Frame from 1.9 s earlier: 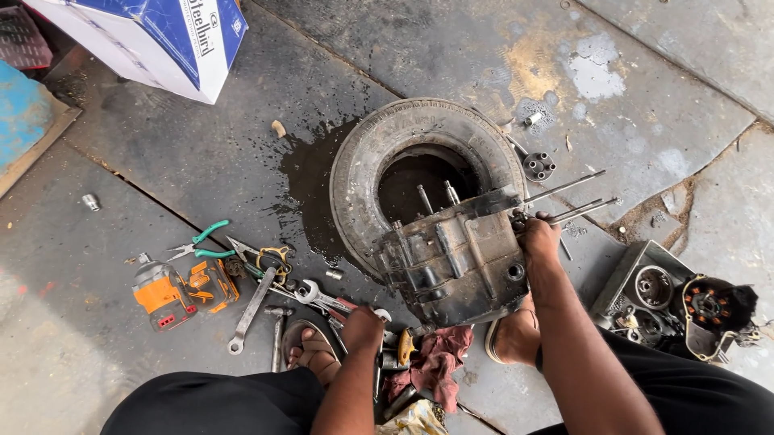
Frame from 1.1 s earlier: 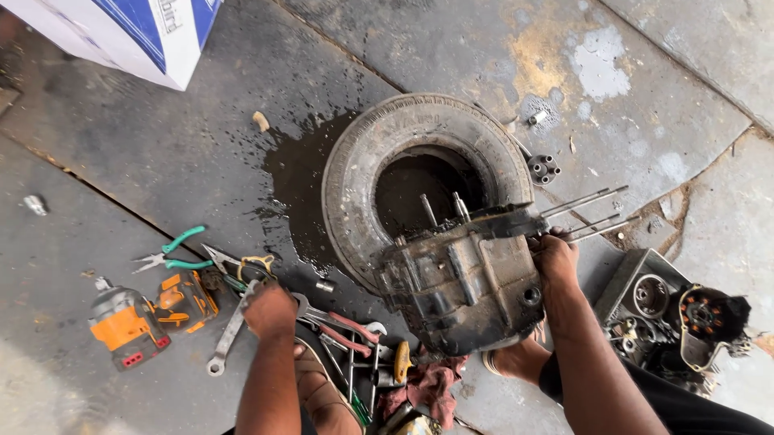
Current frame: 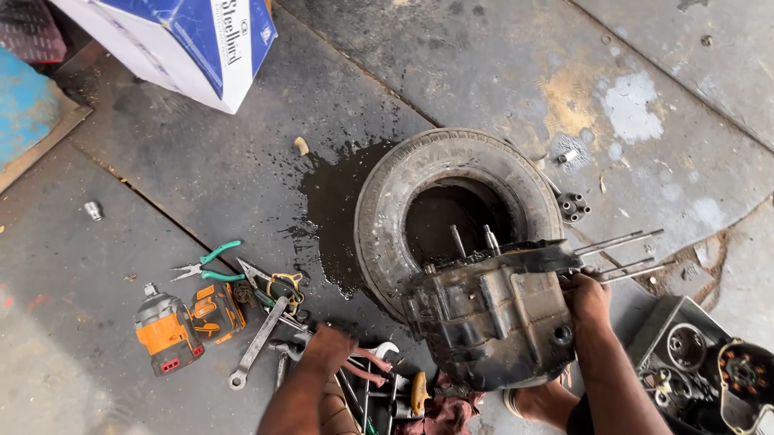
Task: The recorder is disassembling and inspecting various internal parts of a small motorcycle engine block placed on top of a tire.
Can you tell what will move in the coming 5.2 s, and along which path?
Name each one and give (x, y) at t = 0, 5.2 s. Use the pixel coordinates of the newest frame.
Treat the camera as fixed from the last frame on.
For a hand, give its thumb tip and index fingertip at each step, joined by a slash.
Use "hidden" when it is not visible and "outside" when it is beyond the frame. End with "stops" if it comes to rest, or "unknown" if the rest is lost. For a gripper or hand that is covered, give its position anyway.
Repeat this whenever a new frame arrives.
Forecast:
red-handled combination pliers: (360, 361) (179, 200)
left hand: (338, 354)/(349, 342) (311, 320)/(317, 300)

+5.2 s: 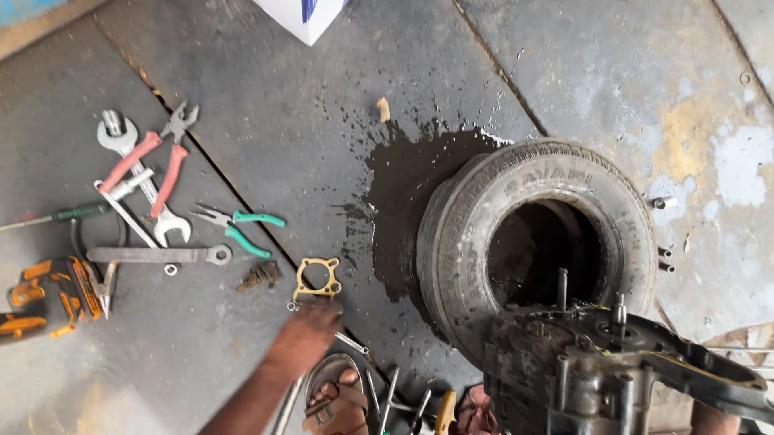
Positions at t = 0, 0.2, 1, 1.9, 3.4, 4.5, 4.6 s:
motorcycle engine block: hidden (593, 372) (589, 394) (539, 326) (528, 328) stops
red rag: (476, 413) (476, 413) (476, 413) (476, 413) (456, 389) (239, 322) (239, 322)
yellow gasket: (317, 279) (325, 286) (323, 231) stops
bright green screwdriver: hidden hidden outside outside hidden (432, 406) (478, 408)
steel ratchet handle: (288, 405) (288, 405) (315, 365) (163, 320) (163, 320) hidden hidden
steel T-handle socket wrench: (420, 411) (420, 411) (420, 411) (420, 411) (420, 411) (420, 411) (455, 425)
small ring spanner: (345, 338) (333, 330) (172, 300) stops
left hand: (317, 329)/(330, 305) (334, 342)/(341, 331) (293, 396)/(285, 370) unknown

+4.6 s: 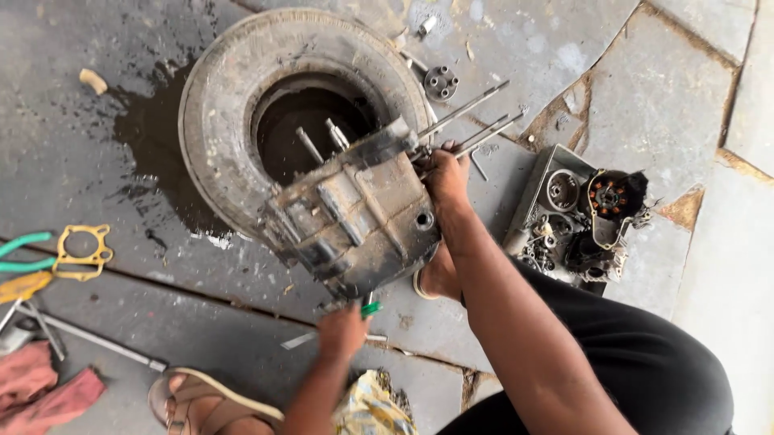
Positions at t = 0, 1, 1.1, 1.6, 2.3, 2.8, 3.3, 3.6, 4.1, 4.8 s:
motorcycle engine block: (353, 217) (363, 221) (360, 215) (354, 209) (360, 276) (349, 318) (322, 252) (303, 238) (292, 237) (311, 241)
bright green screwdriver: (366, 309) (220, 343) (109, 354) (67, 408) stops
steel T-handle socket wrench: (366, 334) (123, 341) outside outside stops
left hand: (362, 323)/(350, 315) (194, 336)/(195, 331) (123, 335)/(119, 330) (256, 230)/(264, 235) (265, 278)/(295, 258) unknown
right hand: (434, 157)/(447, 145) (436, 158)/(450, 146) (434, 155)/(448, 146) (430, 147)/(437, 135) (440, 229)/(452, 214) (426, 276)/(434, 265) (387, 208)/(399, 196) (376, 198)/(390, 192) (369, 214)/(381, 203) (386, 205)/(385, 213)

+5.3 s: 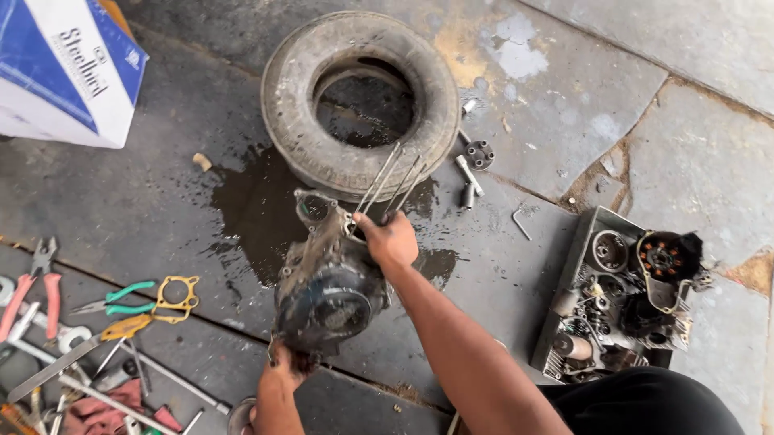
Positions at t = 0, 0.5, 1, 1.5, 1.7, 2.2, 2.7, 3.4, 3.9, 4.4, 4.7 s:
motorcycle engine block: (333, 290) (321, 263) (335, 261) (334, 251) (326, 236) (352, 259) (347, 261) (340, 273) (365, 250) stops
red rag: (106, 411) (106, 411) (106, 411) (106, 411) (106, 411) (106, 411) (106, 411) (106, 411) (103, 419) outside (307, 275)
left hand: (280, 316)/(310, 324) (281, 309)/(310, 315) (328, 315)/(358, 318) (332, 305)/(351, 308) (332, 303)/(350, 308) (345, 314)/(344, 306) (327, 313)/(325, 303) (237, 314)/(229, 319) (143, 406)/(121, 386) outside (370, 343)/(376, 299)
right hand: (356, 213)/(385, 224) (343, 192)/(371, 199) (316, 188)/(353, 175) (316, 215)/(340, 182) (313, 226)/(331, 188) (358, 260)/(377, 225) (357, 266)/(379, 233) (362, 260)/(378, 232) (387, 247)/(401, 217) (411, 238)/(410, 211) (409, 271)/(372, 250)

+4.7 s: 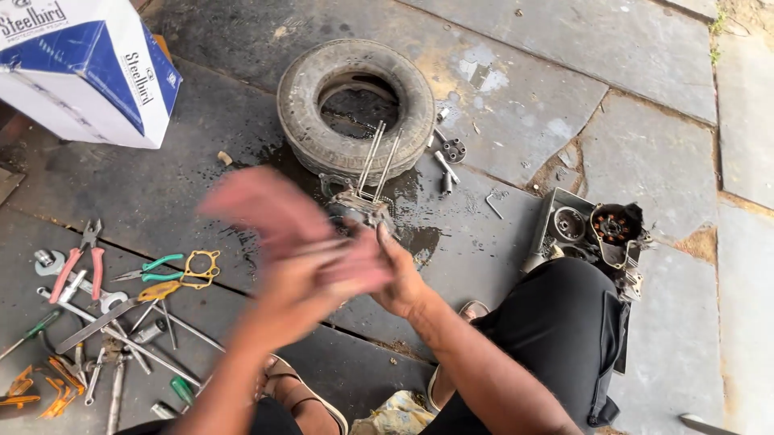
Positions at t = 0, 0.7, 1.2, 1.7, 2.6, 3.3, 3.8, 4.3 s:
red rag: (296, 230) (435, 264) (388, 302) (401, 301) (346, 293) (365, 308) (396, 306) (388, 326)
left hand: (345, 284)/(352, 259) (444, 273)/(446, 267) (377, 292)/(382, 291) (395, 298)/(406, 292) (344, 280)/(337, 283) (365, 292)/(364, 285) (403, 307)/(396, 290) (372, 297)/(377, 287)
right hand: (377, 234)/(350, 223) (454, 254)/(439, 252) (384, 295)/(372, 305) (413, 281)/(395, 288) (406, 291)/(365, 284) (399, 373)/(384, 352) (417, 279)/(404, 278) (390, 307)/(383, 292)

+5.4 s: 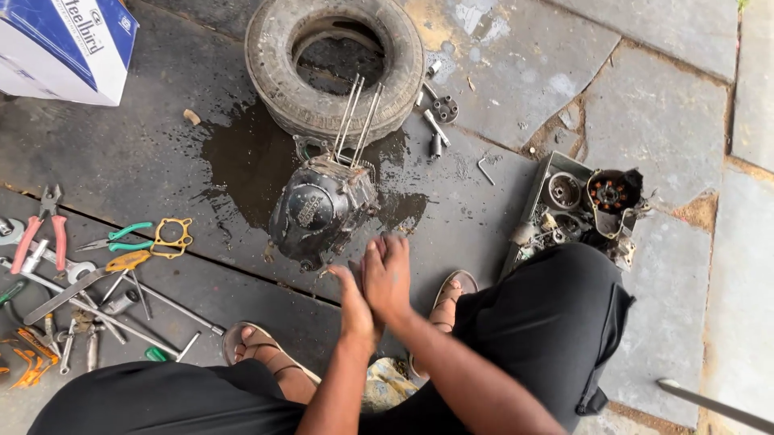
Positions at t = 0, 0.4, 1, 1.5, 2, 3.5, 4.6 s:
red rag: (369, 290) (401, 236) (385, 249) (368, 272) (296, 274) hidden hidden
left hand: (324, 268)/(367, 257) (302, 272)/(376, 235) (393, 291)/(378, 240) (362, 272)/(368, 266) (282, 268)/(294, 264) (297, 243)/(291, 232) outside
right hand: (368, 250)/(370, 248) (423, 200)/(417, 205) (383, 236)/(387, 234) (371, 260)/(362, 260) (368, 245)/(311, 271) (374, 237)/(350, 232) (322, 283)/(328, 286)

